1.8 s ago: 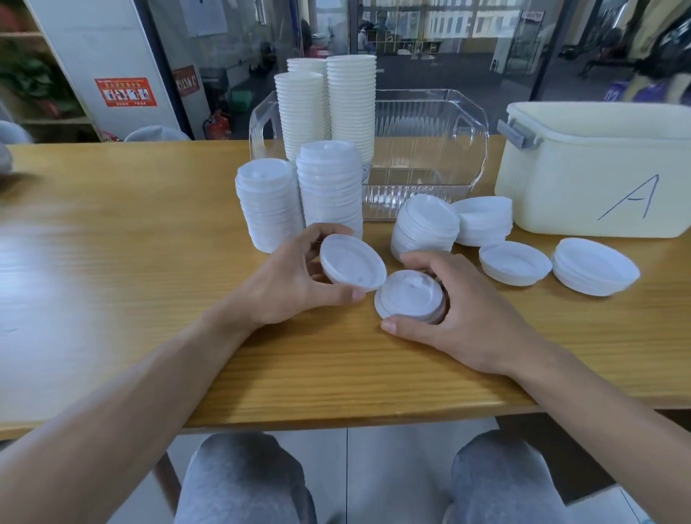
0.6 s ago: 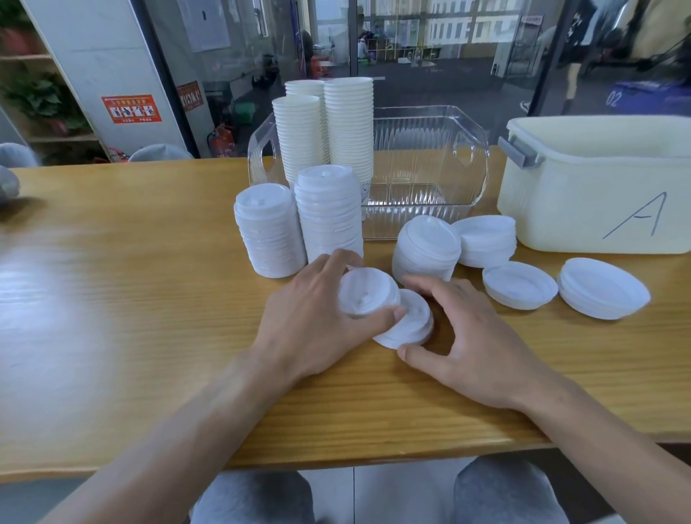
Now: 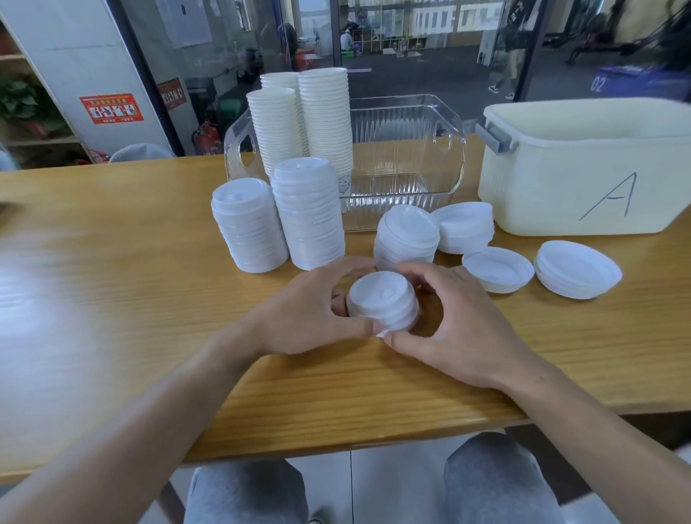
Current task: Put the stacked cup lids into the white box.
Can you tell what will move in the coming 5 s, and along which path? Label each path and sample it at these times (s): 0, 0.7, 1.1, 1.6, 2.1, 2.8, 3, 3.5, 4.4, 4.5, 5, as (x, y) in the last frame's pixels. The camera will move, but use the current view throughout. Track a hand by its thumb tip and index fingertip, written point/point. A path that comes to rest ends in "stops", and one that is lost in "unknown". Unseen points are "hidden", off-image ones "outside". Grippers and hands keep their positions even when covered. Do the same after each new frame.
small bunch of white cup lids: (410, 226) (410, 226) (410, 226) (410, 226) (408, 221) (388, 232) (389, 232) (385, 228) (323, 281) (323, 286) (326, 289)
small bunch of white cup lids: (463, 215) (463, 215) (463, 215) (463, 215) (461, 216) (446, 207) (449, 199) (441, 229) (393, 278) (393, 282) (396, 290)
left hand: (384, 330)/(378, 266) (391, 340)/(384, 278) (388, 339)/(379, 273) (382, 259)/(378, 221) (420, 254)/(397, 196) (400, 266)/(379, 209) (400, 264)/(379, 201) (409, 259)/(382, 200) (321, 317)/(339, 245) (319, 323)/(338, 252) (321, 325)/(341, 256)
right hand: (383, 340)/(393, 273) (403, 309)/(394, 267) (385, 315)/(390, 281) (451, 248)/(456, 225) (441, 229)/(475, 187) (424, 234)/(459, 172) (426, 230)/(466, 167) (422, 260)/(443, 183) (399, 308)/(402, 240) (402, 313)/(398, 246) (369, 307)/(402, 252)

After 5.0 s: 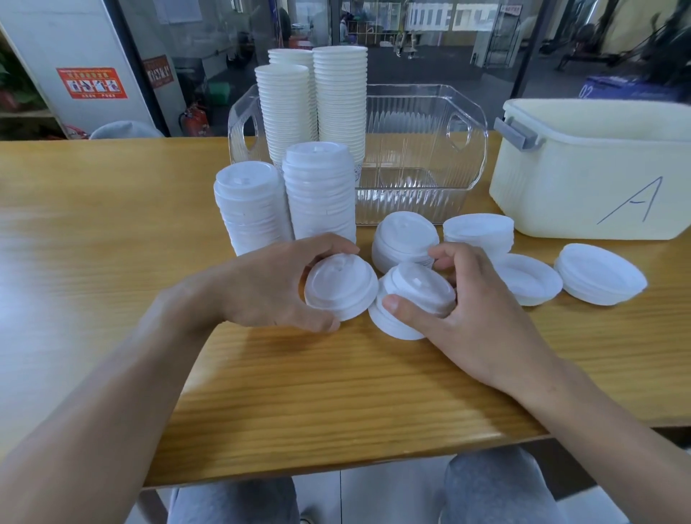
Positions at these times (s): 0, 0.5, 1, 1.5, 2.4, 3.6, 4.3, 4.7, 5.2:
short stack of white cup lids: (397, 317) (407, 306) (419, 309) (419, 309) (426, 291) (384, 289) (378, 274) (414, 214) (430, 247)
medium stack of white cup lids: (405, 240) (405, 240) (405, 240) (405, 240) (405, 240) (414, 233) (432, 269) (427, 271) (421, 288)
small bunch of white cup lids: (340, 286) (333, 286) (367, 245) (414, 260) (424, 272) (383, 273) (375, 255) (412, 197) (430, 229)
left hand: (334, 325)/(357, 250) (324, 325)/(347, 251) (392, 276)/(368, 223) (400, 309)/(396, 227) (459, 305)/(407, 249) (384, 330)/(381, 246) (384, 318)/(377, 235) (415, 261)/(403, 172) (422, 282)/(427, 208)
right hand: (393, 308)/(423, 249) (394, 334)/(400, 269) (398, 319)/(415, 248) (444, 265)/(436, 228) (411, 327)/(436, 236) (422, 246)/(433, 219) (432, 308)/(423, 213) (404, 306)/(444, 210) (429, 314)/(428, 220)

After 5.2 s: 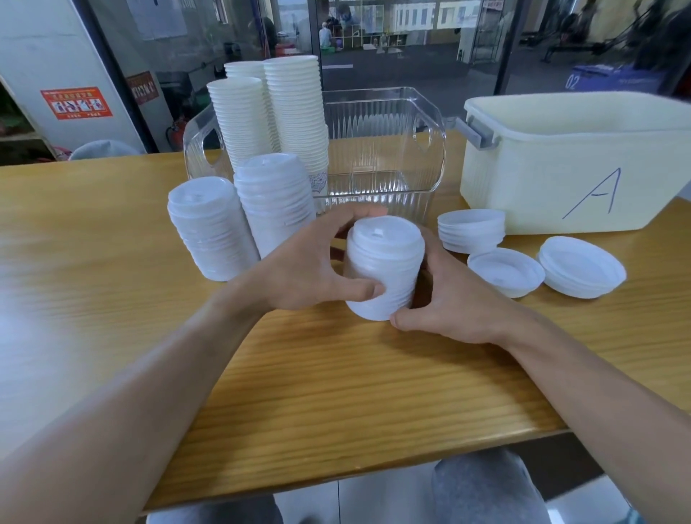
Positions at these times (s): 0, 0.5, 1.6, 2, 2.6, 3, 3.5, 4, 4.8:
short stack of white cup lids: (385, 254) (381, 253) (363, 241) stops
medium stack of white cup lids: (382, 295) (382, 293) (361, 284) (354, 280) stops
thin bunch of white cup lids: (505, 271) (505, 271) (505, 271) (512, 258) (500, 270) (479, 277) (428, 286) (434, 287) (441, 294)
small stack of white cup lids: (581, 267) (581, 267) (581, 267) (581, 267) (582, 262) (580, 259) (492, 267) (505, 255) (503, 300)
left hand: (380, 290)/(384, 215) (382, 294)/(365, 223) (463, 281)/(475, 257) (536, 307)/(507, 237) (529, 290)/(492, 236) (498, 301)/(478, 238) (446, 319)/(438, 247) (452, 326)/(427, 243) (464, 341)/(441, 240)
right hand: (393, 321)/(386, 226) (378, 288)/(389, 218) (503, 269)/(509, 232) (550, 270)/(581, 218) (546, 275)/(589, 222) (538, 273)/(583, 216) (454, 306)/(481, 230) (477, 281)/(508, 211) (467, 338)/(504, 250)

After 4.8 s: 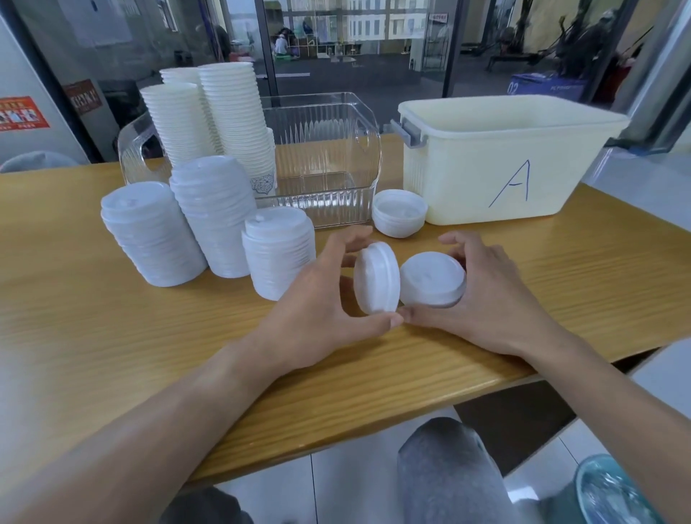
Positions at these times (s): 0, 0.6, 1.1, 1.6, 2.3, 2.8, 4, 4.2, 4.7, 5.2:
thin bunch of white cup lids: (377, 280) (390, 266) (407, 280) (417, 282) (400, 249) (392, 250) (390, 237) (393, 258) (386, 250) (400, 282)
small stack of white cup lids: (432, 281) (436, 296) (445, 292) (428, 298) (418, 300) (420, 297) (412, 297) (409, 303) (405, 299) (403, 298)
left hand: (398, 321)/(374, 230) (383, 310)/(390, 231) (433, 300)/(404, 239) (419, 315)/(430, 251) (400, 270)/(391, 232) (399, 274)/(387, 228) (399, 261)/(384, 217) (394, 287)/(386, 234) (385, 277)/(385, 229) (406, 314)/(402, 259)
right hand: (402, 318)/(434, 237) (419, 335)/(411, 248) (410, 328)/(422, 234) (413, 332)/(424, 237) (414, 326)/(418, 244) (412, 322)/(416, 250) (441, 330)/(389, 259) (430, 328)/(392, 255) (406, 331)/(400, 252) (403, 331)/(405, 244)

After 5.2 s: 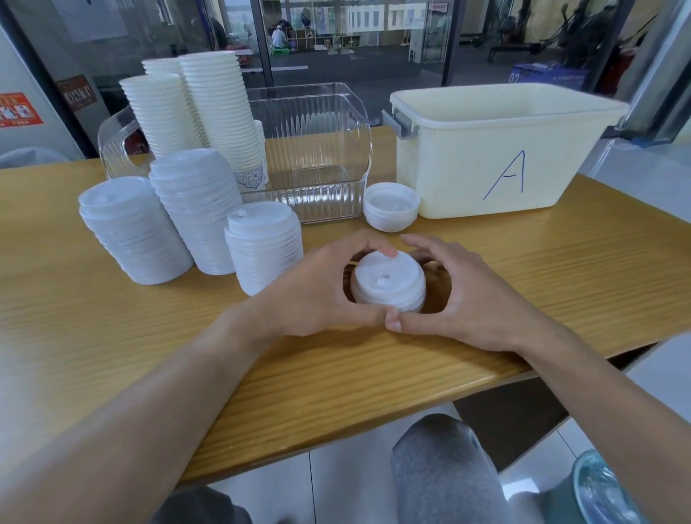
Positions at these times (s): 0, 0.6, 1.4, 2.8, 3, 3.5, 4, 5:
short stack of nested white cup lids: (391, 206) (391, 206) (391, 206) (391, 205) (409, 200) (386, 219) (385, 228) (361, 205)
thin bunch of white cup lids: (389, 278) (379, 252) (384, 273) (380, 271) (381, 271) hidden hidden hidden
small stack of white cup lids: (391, 295) (389, 297) (386, 287) (369, 277) (369, 287) stops
left hand: (395, 311)/(392, 254) (387, 278)/(376, 236) (390, 314)/(384, 247) (391, 310)/(379, 243) (398, 283)/(370, 231) (394, 257)/(368, 190) (397, 246)/(372, 205) (362, 220)/(357, 192)
right hand: (391, 329)/(395, 239) (391, 329)/(392, 240) (398, 292)/(395, 241) (370, 233)/(377, 173) (390, 185)/(400, 171) (395, 199)/(376, 195) (368, 274)/(399, 199) (387, 285)/(375, 226)

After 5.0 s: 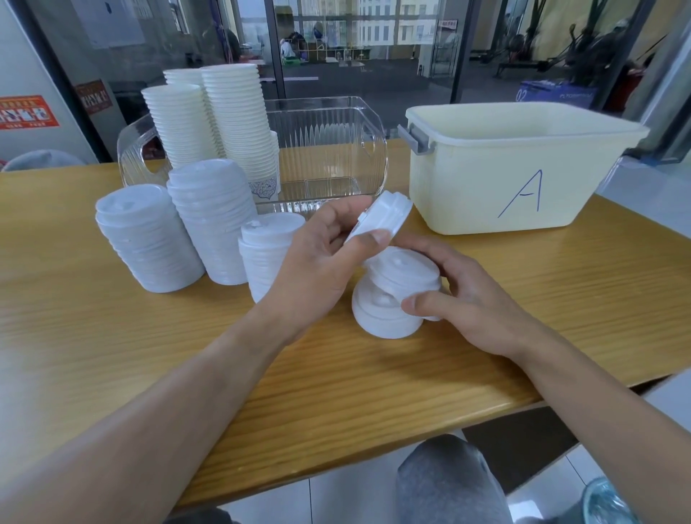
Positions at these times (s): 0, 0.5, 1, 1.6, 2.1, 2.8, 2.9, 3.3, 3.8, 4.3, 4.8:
short stack of nested white cup lids: (379, 221) (378, 223) (379, 225) (382, 230) (372, 216) (377, 233) (381, 249) (400, 272) (398, 252) (406, 278) (401, 282)
small stack of white cup lids: (385, 310) (385, 310) (385, 310) (385, 310) (381, 311) (381, 308) (387, 310) (399, 308) (405, 307) (405, 308) (398, 309)
few nested white cup lids: (406, 276) (422, 281) (422, 290) (425, 280) (398, 286) (391, 291) (398, 295) hidden hidden hidden hidden
left hand: (380, 237)/(374, 207) (380, 236)/(371, 207) (382, 239)/(373, 209) (385, 244)/(376, 211) (385, 238)/(362, 186) (390, 261)/(375, 205) (397, 280)/(378, 214) (411, 300)/(393, 240) (396, 255)/(384, 231) (420, 302)/(395, 245) (344, 259)/(345, 236)
right hand: (404, 304)/(391, 242) (398, 285)/(405, 248) (446, 264)/(444, 225) (394, 295)/(413, 253) (404, 329)/(375, 234) (360, 321)/(383, 272) (365, 322)/(388, 271) (389, 323)/(396, 249) (393, 325)/(401, 242) (397, 330)/(406, 238) (389, 334)/(398, 261)

